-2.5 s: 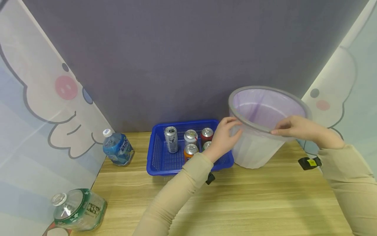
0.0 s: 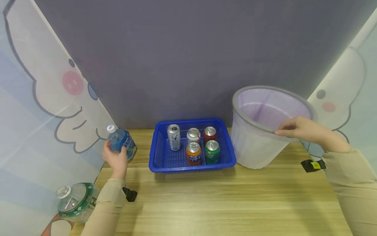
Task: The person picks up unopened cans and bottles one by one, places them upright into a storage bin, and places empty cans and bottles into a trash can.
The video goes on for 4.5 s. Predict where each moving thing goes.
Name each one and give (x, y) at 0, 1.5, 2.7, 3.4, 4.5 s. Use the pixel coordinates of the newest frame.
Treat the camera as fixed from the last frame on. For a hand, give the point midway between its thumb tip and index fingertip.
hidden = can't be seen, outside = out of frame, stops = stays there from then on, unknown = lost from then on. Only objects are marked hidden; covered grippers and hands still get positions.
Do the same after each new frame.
blue plastic drink bottle with white cap: (122, 144) (121, 143) (120, 141) (125, 136) (142, 122)
left hand: (111, 145) (110, 139) (109, 137) (113, 132) (132, 120)

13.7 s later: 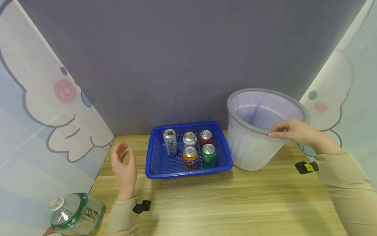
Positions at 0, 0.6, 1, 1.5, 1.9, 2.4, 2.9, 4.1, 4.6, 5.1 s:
clear plastic bottle with green label: (78, 214) (78, 214) (78, 214) (78, 214) (78, 214) (81, 211) (83, 204) (108, 177) (124, 168) (128, 160)
left hand: (123, 148) (82, 161) (51, 176) (37, 192) (45, 199) (61, 208) (71, 199) (94, 173) (112, 164) (117, 160)

